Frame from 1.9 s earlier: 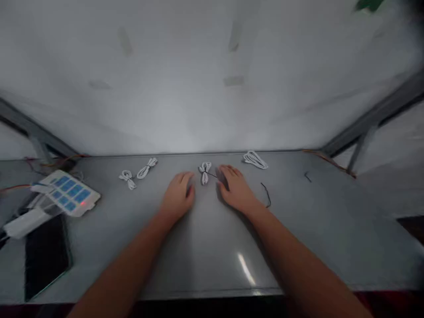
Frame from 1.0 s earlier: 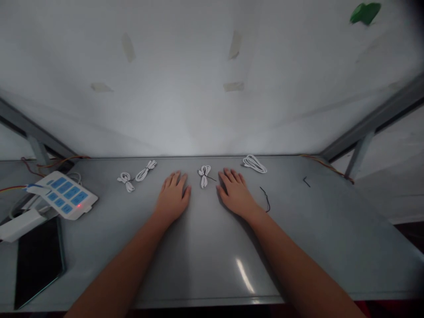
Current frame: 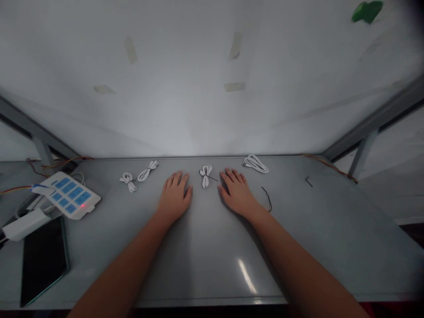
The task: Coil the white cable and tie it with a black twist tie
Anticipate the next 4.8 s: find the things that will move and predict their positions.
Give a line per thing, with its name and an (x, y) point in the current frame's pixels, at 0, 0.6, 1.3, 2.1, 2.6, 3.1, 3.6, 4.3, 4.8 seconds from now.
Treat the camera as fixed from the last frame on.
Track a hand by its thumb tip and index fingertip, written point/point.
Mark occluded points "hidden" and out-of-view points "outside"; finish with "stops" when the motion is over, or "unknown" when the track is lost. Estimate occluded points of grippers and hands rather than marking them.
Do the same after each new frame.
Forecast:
white cable bundle with black tie: (206, 176) (206, 176) (172, 166) (154, 164) stops
white USB cable: (256, 164) (256, 164) (256, 165) (197, 194) (202, 193) (198, 184) (201, 184) stops
left hand: (190, 187)/(189, 176) (192, 189)/(192, 176) (186, 186)/(184, 175) (191, 190)/(185, 190) (184, 183)/(181, 183) (136, 182)/(130, 176) (137, 168)/(142, 166) (202, 195)/(205, 192) (202, 197)/(204, 193)
right hand: (221, 187)/(221, 174) (221, 186)/(221, 174) (260, 168)/(259, 163) (211, 196)/(208, 193) (224, 190)/(224, 187) (261, 169)/(262, 170) (275, 158)/(270, 163) (211, 195)/(212, 195) (210, 195)/(213, 193)

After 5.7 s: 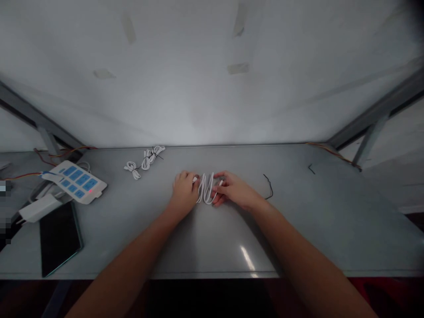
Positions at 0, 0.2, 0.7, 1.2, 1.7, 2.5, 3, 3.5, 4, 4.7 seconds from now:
white USB cable: (207, 188) (207, 188) (205, 183) (208, 181) (213, 177) (215, 181) (218, 189) (219, 192) (200, 171) (203, 183)
long black twist tie: (272, 191) (272, 191) (272, 191) (272, 191) (272, 191) (240, 197) (217, 194) (212, 193) (197, 178) (202, 176)
left hand: (197, 180)/(199, 181) (200, 180)/(206, 180) (197, 174)/(200, 167) (207, 178)/(210, 178) (209, 177)/(213, 171) (209, 177)/(213, 178) (215, 184)/(212, 186) (217, 188)/(218, 195) (198, 169)/(198, 176) (200, 180)/(202, 187)
right hand: (209, 188)/(211, 179) (206, 187)/(206, 184) (210, 172)/(208, 176) (214, 168)/(206, 179) (214, 166)/(215, 175) (238, 190)/(238, 190) (221, 188)/(218, 185) (218, 186)/(216, 183) (212, 187)/(210, 181) (215, 186)/(203, 192)

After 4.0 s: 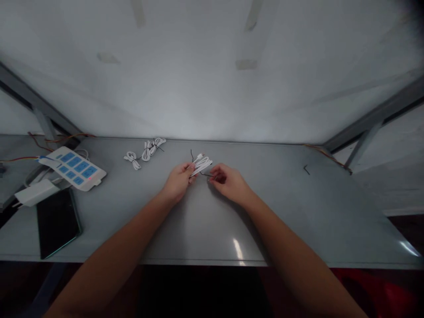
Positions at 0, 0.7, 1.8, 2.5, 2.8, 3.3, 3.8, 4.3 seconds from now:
white USB cable: (200, 165) (203, 177) stops
long black twist tie: (197, 171) (202, 169) (207, 174) (211, 174) (213, 177) (213, 176) (210, 172) (209, 173)
left hand: (198, 163)/(198, 169) (200, 174)/(201, 180) (206, 172)/(205, 175) (211, 176)/(213, 173) (213, 178)/(212, 169) (210, 178)/(212, 171) (209, 174)/(211, 170) (209, 176)/(208, 170)
right hand: (211, 181)/(209, 175) (214, 180)/(202, 185) (215, 173)/(208, 178) (214, 172)/(214, 174) (211, 176)/(215, 177) (214, 174)/(215, 175) (215, 173)/(207, 172) (215, 175)/(208, 176)

